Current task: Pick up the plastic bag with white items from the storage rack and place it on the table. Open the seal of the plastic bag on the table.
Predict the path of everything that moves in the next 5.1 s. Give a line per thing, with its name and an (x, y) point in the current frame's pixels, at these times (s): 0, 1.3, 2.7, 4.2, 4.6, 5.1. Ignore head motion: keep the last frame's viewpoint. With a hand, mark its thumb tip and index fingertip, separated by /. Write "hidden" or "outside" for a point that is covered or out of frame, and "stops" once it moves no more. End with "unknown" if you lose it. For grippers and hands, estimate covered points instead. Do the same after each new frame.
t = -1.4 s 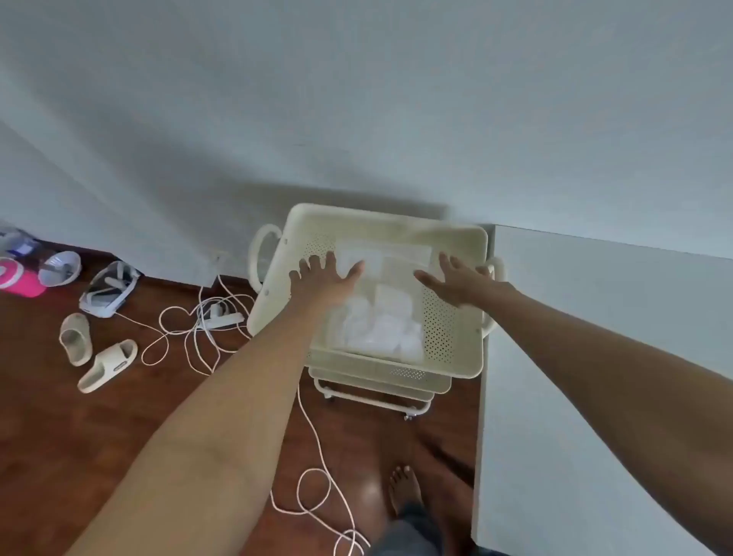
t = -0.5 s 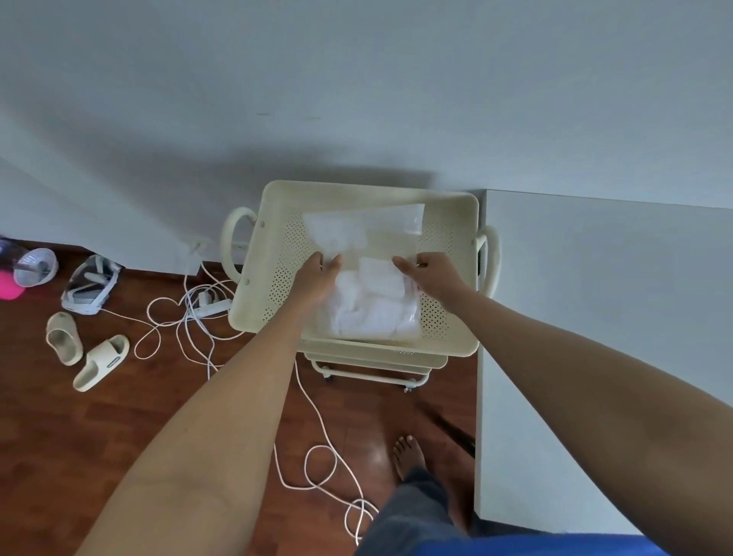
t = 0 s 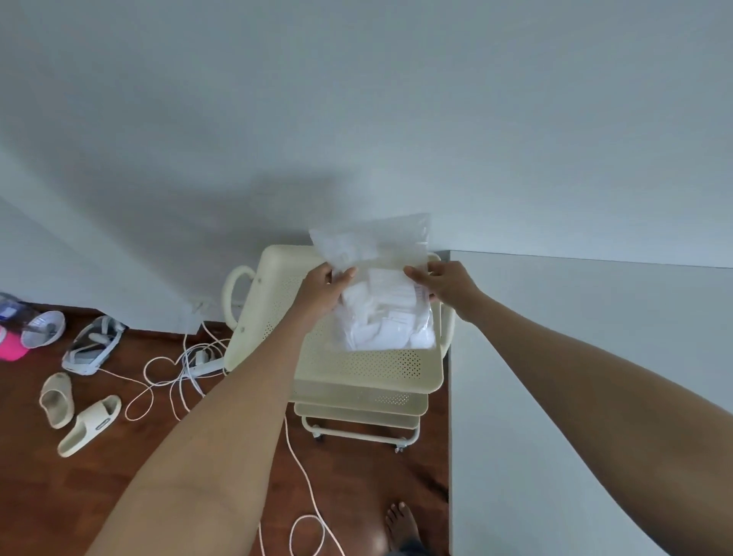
clear plastic bag of white items: (379, 287) (609, 428) (649, 439) (647, 423) (655, 425) (661, 430)
left hand: (354, 269)/(338, 286) (597, 405)/(555, 416) (595, 363)/(579, 387) (632, 349)/(595, 357) (610, 380)/(583, 374) (607, 377)/(574, 371)
right hand: (406, 270)/(415, 285) (651, 412)/(647, 420) outside/(675, 390) (668, 361)/(667, 368) outside/(689, 373) (730, 399)/outside

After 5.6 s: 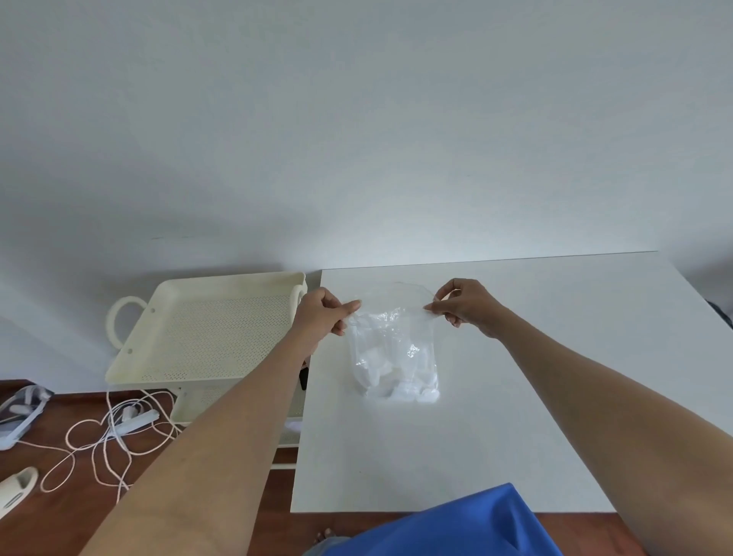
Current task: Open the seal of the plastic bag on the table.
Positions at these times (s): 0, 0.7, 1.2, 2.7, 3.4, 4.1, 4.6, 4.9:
clear plastic bag of white items: (393, 349) (391, 348) (386, 350) (376, 339) (386, 327) (383, 315) (387, 311) (383, 299)
left hand: (358, 304)/(336, 308) (373, 338)/(364, 325) (366, 314)/(364, 328) (335, 301)/(329, 304) (341, 282)/(334, 301) (322, 274)/(323, 277) (332, 284)/(334, 284) (327, 254)/(329, 253)
right hand: (428, 312)/(441, 304) (408, 342)/(408, 314) (405, 320)/(411, 322) (421, 307)/(426, 301) (421, 281)/(429, 295) (442, 258)/(435, 266) (443, 279)/(448, 278) (443, 252)/(443, 256)

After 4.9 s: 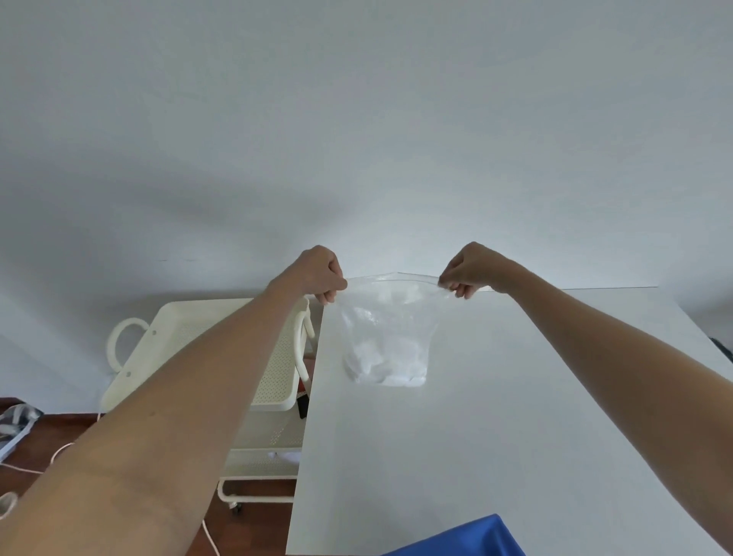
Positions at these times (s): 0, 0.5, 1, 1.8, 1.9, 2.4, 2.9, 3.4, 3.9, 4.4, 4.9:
clear plastic bag of white items: (389, 330) (400, 354) (399, 352) (390, 329) (389, 336) (399, 376) (398, 372) (399, 367) (395, 356) stops
left hand: (335, 285)/(337, 284) (342, 317)/(336, 315) (362, 329)/(357, 316) (345, 292)/(333, 290) (349, 300)/(336, 298) (352, 332)/(347, 331) (338, 332)/(336, 326) (345, 324)/(342, 329) (339, 311)/(340, 317) stops
right hand: (449, 285)/(449, 289) (451, 301)/(447, 302) (442, 315)/(439, 306) (445, 287)/(441, 276) (445, 301)/(439, 294) (448, 324)/(448, 327) (448, 318)/(447, 325) (449, 308)/(447, 312) (447, 302)/(445, 308) (444, 300)/(441, 307) (437, 303)/(436, 307)

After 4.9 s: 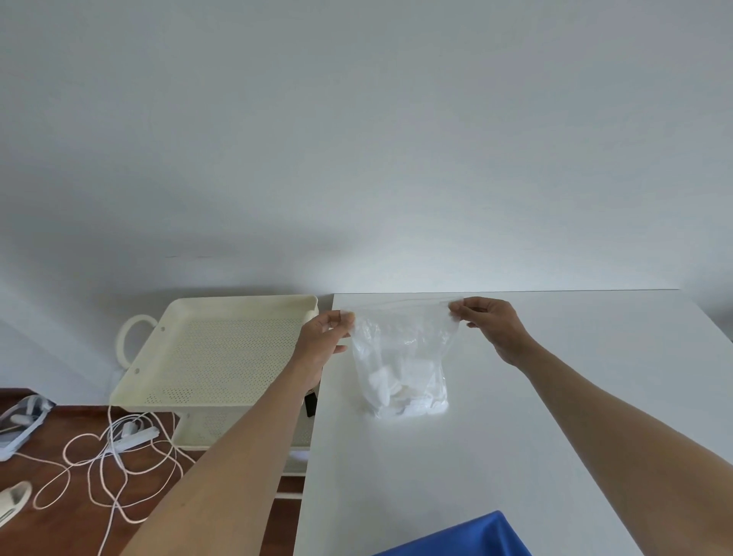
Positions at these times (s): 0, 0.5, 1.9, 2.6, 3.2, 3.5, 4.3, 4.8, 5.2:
left hand: (352, 316)/(352, 318) (352, 317)/(352, 317) (362, 324)/(361, 324) (369, 326)/(363, 325) (375, 323)/(368, 321) (371, 320)/(366, 318) (380, 320)/(373, 318) stops
right hand: (451, 306)/(449, 310) (444, 312)/(439, 316) (431, 322)/(427, 322) (424, 320)/(421, 319) (416, 316)/(412, 315) (413, 320)/(409, 315) (410, 315)/(408, 310) (406, 320)/(410, 320) (400, 319)/(403, 319)

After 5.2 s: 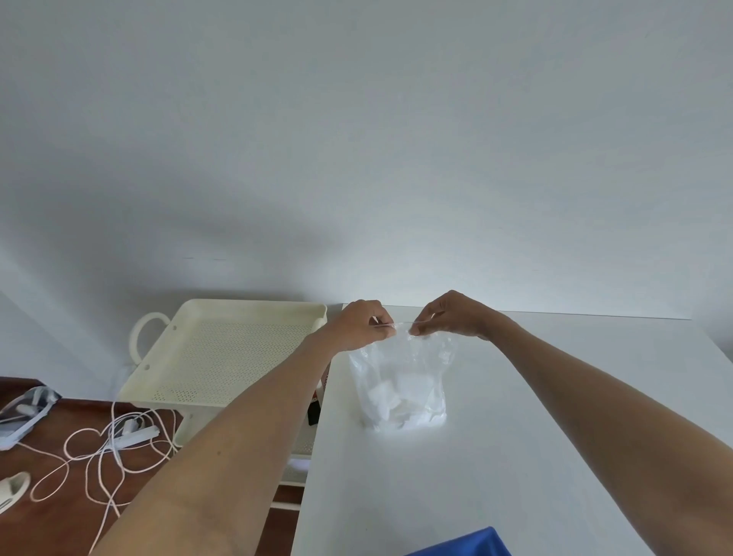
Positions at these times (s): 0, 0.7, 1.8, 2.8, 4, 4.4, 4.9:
left hand: (393, 330)/(389, 330) (398, 335)/(396, 333) (382, 330)/(378, 334) (361, 330)/(360, 329) (351, 324)/(349, 328) (351, 323)/(348, 331) (358, 319)/(357, 324)
right hand: (410, 331)/(413, 331) (407, 338)/(410, 337) (407, 334)/(411, 335) (419, 330)/(423, 329) (442, 328)/(452, 329) (454, 328)/(462, 329) (448, 338)/(450, 338)

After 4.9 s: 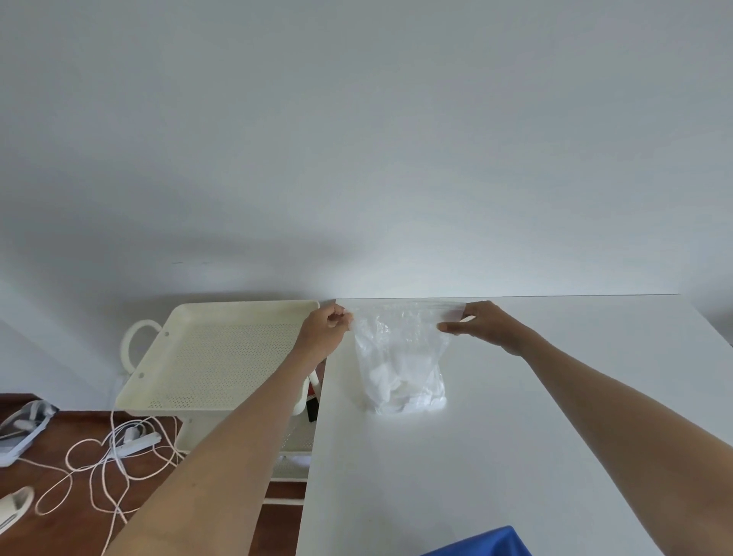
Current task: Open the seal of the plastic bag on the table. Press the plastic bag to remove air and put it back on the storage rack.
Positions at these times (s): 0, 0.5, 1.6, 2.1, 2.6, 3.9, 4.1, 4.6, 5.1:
clear plastic bag of white items: (402, 358) (402, 358) (425, 434) (419, 438) (417, 439) (409, 440) (410, 440) stops
left hand: (349, 314)/(348, 319) (381, 361)/(368, 356) (408, 387)/(393, 364) (414, 404)/(409, 380) (411, 409)/(408, 383) (397, 398)/(388, 375) (398, 399)/(382, 374) (394, 399)/(381, 374) (376, 409)/(363, 389)
right hand: (440, 328)/(443, 327) (427, 360)/(426, 351) (434, 380)/(451, 361) (422, 407)/(422, 386) (420, 412)/(423, 385) (409, 398)/(412, 374) (416, 397)/(426, 372) (440, 397)/(443, 373) (445, 410)/(457, 384)

